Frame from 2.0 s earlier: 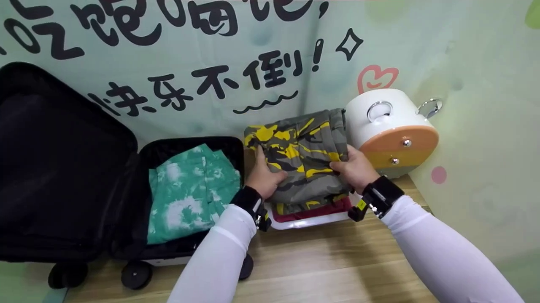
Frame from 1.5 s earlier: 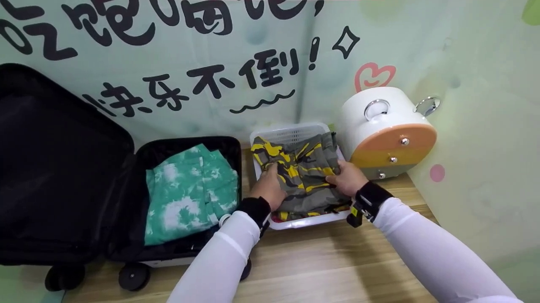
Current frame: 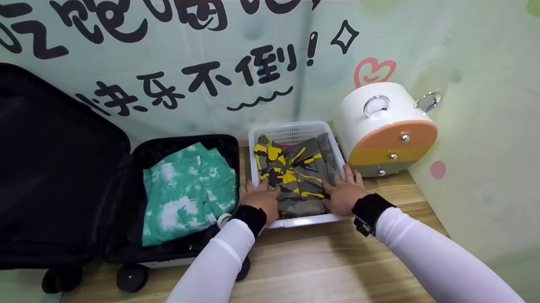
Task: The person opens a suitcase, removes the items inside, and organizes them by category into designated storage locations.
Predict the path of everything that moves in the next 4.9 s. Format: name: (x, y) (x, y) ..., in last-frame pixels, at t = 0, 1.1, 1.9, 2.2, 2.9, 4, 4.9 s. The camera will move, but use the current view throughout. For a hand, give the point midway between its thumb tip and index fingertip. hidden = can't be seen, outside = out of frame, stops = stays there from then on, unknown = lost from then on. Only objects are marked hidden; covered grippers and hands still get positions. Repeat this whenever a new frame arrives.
left hand: (275, 194) (155, 186) (158, 204) (160, 203) (160, 205) (154, 205) (143, 189)
right hand: (321, 185) (230, 172) (209, 181) (213, 182) (206, 191) (207, 199) (205, 190)

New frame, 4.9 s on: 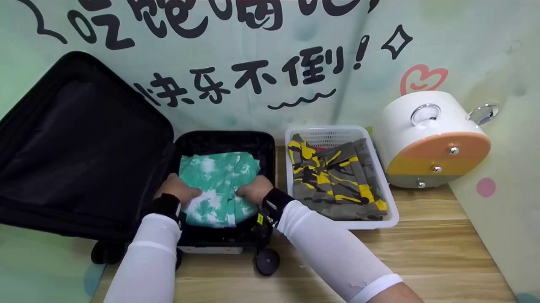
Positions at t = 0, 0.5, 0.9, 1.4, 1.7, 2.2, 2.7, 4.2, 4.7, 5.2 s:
green and white tie-dye garment: (219, 187) (224, 175) (235, 156) (291, 143) (326, 151) (336, 169) stops
left hand: (185, 176) (189, 164) (202, 146) (260, 139) (291, 152) (306, 164) (305, 169) (315, 179) (312, 174) (257, 159)
right hand: (241, 184) (248, 170) (263, 151) (321, 140) (353, 148) (363, 163) (367, 163) unknown

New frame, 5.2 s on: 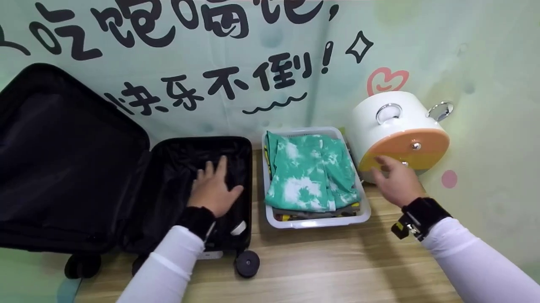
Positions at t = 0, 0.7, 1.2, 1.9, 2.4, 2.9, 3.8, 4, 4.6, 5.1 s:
orange drawer: (411, 142) (411, 142) (410, 142) (410, 142) (412, 148) (415, 154) stops
left hand: (231, 164) (190, 178) unknown
right hand: (371, 157) (417, 140) (417, 141) (412, 138) (417, 147) (422, 155) (431, 155) stops

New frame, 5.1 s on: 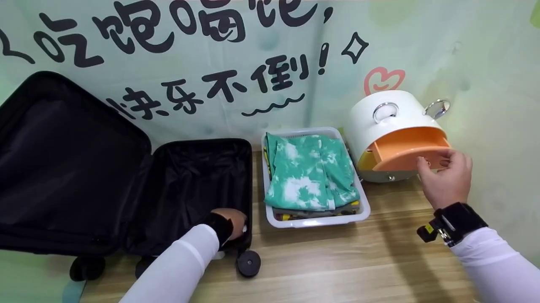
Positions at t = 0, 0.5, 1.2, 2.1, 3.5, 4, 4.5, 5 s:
small white round jar: (244, 228) (246, 215) (249, 195) (281, 200) (407, 138) (405, 144) stops
left hand: (238, 224) (238, 219) (249, 188) (281, 192) (192, 194) stops
right hand: (426, 150) (424, 151) (374, 155) (282, 189) (402, 132) (409, 140) (410, 140) (405, 130)

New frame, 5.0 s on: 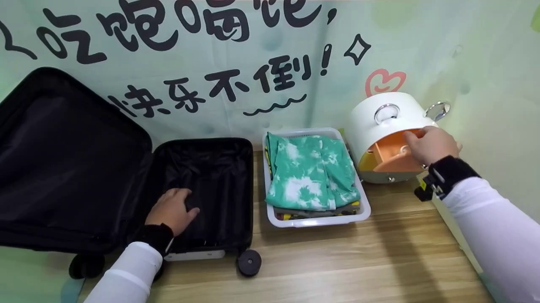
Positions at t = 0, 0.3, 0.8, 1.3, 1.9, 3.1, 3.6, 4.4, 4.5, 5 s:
orange drawer: (401, 154) (401, 154) (409, 153) (406, 148) (402, 142) (408, 142) stops
yellow drawer: (367, 162) (367, 162) (367, 162) (367, 162) (367, 162) (367, 162) (392, 159) (399, 161) (400, 162) (407, 168)
right hand: (406, 132) (422, 138) (421, 148) (416, 139) (412, 132) (412, 144) (401, 154) (400, 161) (401, 163) (407, 174)

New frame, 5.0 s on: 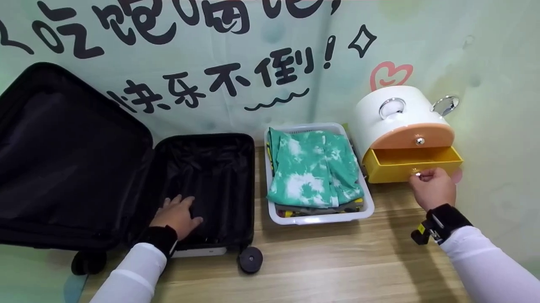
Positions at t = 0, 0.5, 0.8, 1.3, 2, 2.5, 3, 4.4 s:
slim black cosmetic tube: (203, 240) (203, 240) (203, 240) hidden hidden (207, 203) (250, 192) (396, 152)
left hand: (196, 202) (200, 216) (204, 223) (211, 235) (210, 234) (215, 201) (250, 187) (217, 181)
right hand: (413, 170) (416, 173) (418, 171) (420, 171) (421, 166) (393, 159) (317, 168) (397, 151)

